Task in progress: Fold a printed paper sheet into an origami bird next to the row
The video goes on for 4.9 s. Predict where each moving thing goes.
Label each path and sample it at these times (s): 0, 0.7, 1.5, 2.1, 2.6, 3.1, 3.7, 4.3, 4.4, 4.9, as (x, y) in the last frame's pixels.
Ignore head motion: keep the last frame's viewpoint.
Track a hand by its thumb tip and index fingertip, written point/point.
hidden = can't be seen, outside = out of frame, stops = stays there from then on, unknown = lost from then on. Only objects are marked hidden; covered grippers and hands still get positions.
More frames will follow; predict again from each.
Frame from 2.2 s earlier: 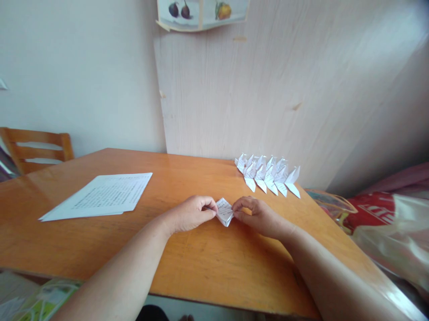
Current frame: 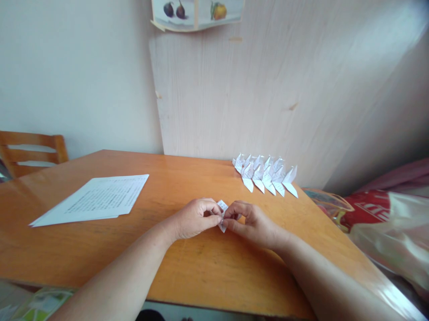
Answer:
partly folded printed paper: (223, 216) (222, 221) (226, 216) (225, 220) (225, 219) (227, 220) (226, 213) (222, 224) stops
left hand: (223, 218)/(223, 225) (215, 223)/(221, 208) (216, 210)/(217, 212) (212, 214)/(216, 209) (213, 213)/(214, 207) (215, 209)/(213, 204) (211, 204)/(213, 207) (215, 215)/(215, 208) stops
right hand: (225, 224)/(225, 225) (230, 211)/(231, 214) (232, 209)/(237, 214) (235, 213)/(238, 216) (232, 211)/(234, 214) (233, 211)/(233, 212) (234, 214)/(233, 211) (234, 216)/(233, 216) (233, 215)/(232, 216) (230, 210)/(234, 215)

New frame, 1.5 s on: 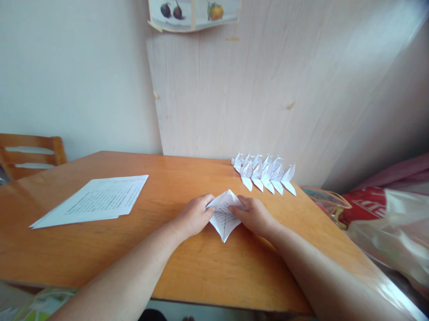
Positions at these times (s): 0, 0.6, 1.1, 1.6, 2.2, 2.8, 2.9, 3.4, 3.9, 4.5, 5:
partly folded printed paper: (225, 215) (225, 219) (224, 218) (226, 218) (225, 212) (222, 223) (222, 223) (223, 220) (222, 221) (222, 224) (223, 217)
left hand: (215, 209)/(217, 211) (212, 213)/(215, 208) (212, 212)/(214, 207) (214, 208)/(212, 204) (210, 203)/(213, 206) (214, 214)/(214, 208) (217, 213)/(214, 208) (215, 215)/(215, 211) (216, 215)/(216, 214) (225, 214)/(217, 212) (217, 214)/(214, 206)

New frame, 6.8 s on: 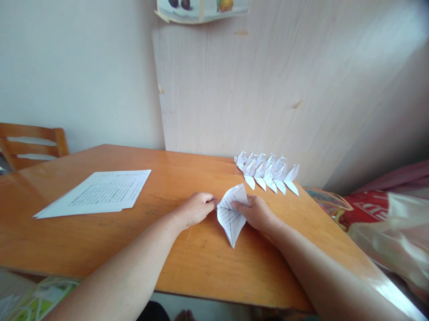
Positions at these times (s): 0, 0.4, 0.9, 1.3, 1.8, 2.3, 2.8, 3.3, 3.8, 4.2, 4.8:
left hand: (221, 202)/(223, 209) (224, 205)/(224, 211) (223, 208)/(221, 209) (221, 212)/(219, 209) (220, 211)/(219, 210) (220, 211)/(219, 210) (221, 211)/(219, 209) (220, 211)/(218, 209) (219, 210)/(218, 207) (220, 211)/(224, 212) (229, 222)/(226, 212)
right hand: (234, 205)/(233, 208) (234, 204)/(234, 210) (234, 206)/(235, 210) (234, 205)/(234, 207) (247, 191)/(245, 195) (250, 217)/(246, 217) (250, 218)/(244, 218) (244, 214)/(242, 216) (244, 214)/(244, 215) (241, 215)/(244, 214) (234, 212)/(242, 215)

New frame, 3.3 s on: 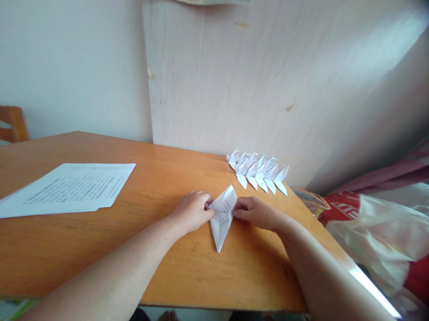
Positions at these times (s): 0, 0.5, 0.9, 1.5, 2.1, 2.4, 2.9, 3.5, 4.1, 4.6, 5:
left hand: (211, 210)/(209, 209) (210, 210)/(209, 207) (212, 210)/(216, 212) (221, 222)/(218, 212) (219, 220)/(221, 212) (219, 219)/(221, 211) (218, 218)/(221, 209) (210, 214)/(220, 214) (214, 208)/(221, 204) stops
right hand: (236, 215)/(234, 216) (235, 214)/(236, 215) (232, 215)/(236, 214) (226, 212)/(234, 215) (225, 204)/(235, 205) (229, 197)/(226, 184) (226, 207)/(224, 193) (236, 199)/(238, 206) (230, 217)/(236, 221) (230, 216)/(232, 217) (231, 216)/(230, 220)

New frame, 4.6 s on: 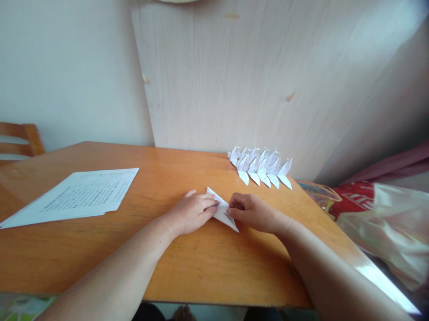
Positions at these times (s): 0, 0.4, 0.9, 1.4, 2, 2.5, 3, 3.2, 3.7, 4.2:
partly folded printed paper: (222, 210) (222, 210) (220, 209) (220, 208) (218, 207) (218, 205) (211, 210) (213, 211) (210, 206) (210, 207)
left hand: (216, 208)/(223, 206) (215, 208)/(223, 205) (208, 202)/(218, 195) (204, 205)/(218, 196) (207, 205)/(221, 202) (210, 206)/(217, 204) (214, 204)/(215, 205) (212, 206)/(215, 204) (214, 209)/(215, 203) (214, 211)/(216, 202)
right hand: (231, 213)/(233, 214) (232, 213)/(231, 217) (232, 205)/(228, 209) (233, 217)/(220, 205) (221, 208)/(218, 206) (221, 204)/(225, 182) (219, 211)/(208, 203) (220, 205)/(213, 203) (214, 208)/(216, 209) (216, 207)/(216, 208)

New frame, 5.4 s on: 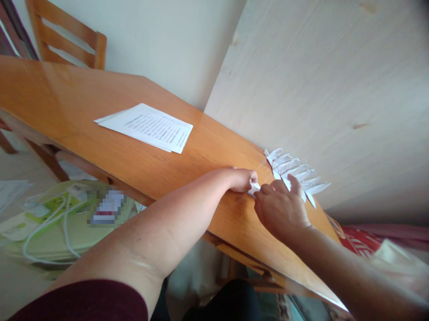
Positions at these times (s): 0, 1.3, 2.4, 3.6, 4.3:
partly folded printed paper: (254, 188) (258, 195) (259, 196) (260, 200) (263, 200)
left hand: (250, 190)/(255, 185) (249, 189)/(260, 192) (249, 190)/(259, 196) (260, 202)/(265, 198) (262, 218)/(265, 196)
right hand: (260, 199)/(259, 200) (268, 197)/(261, 195) (270, 194)/(263, 193) (268, 202)/(261, 199) (272, 208)/(270, 211)

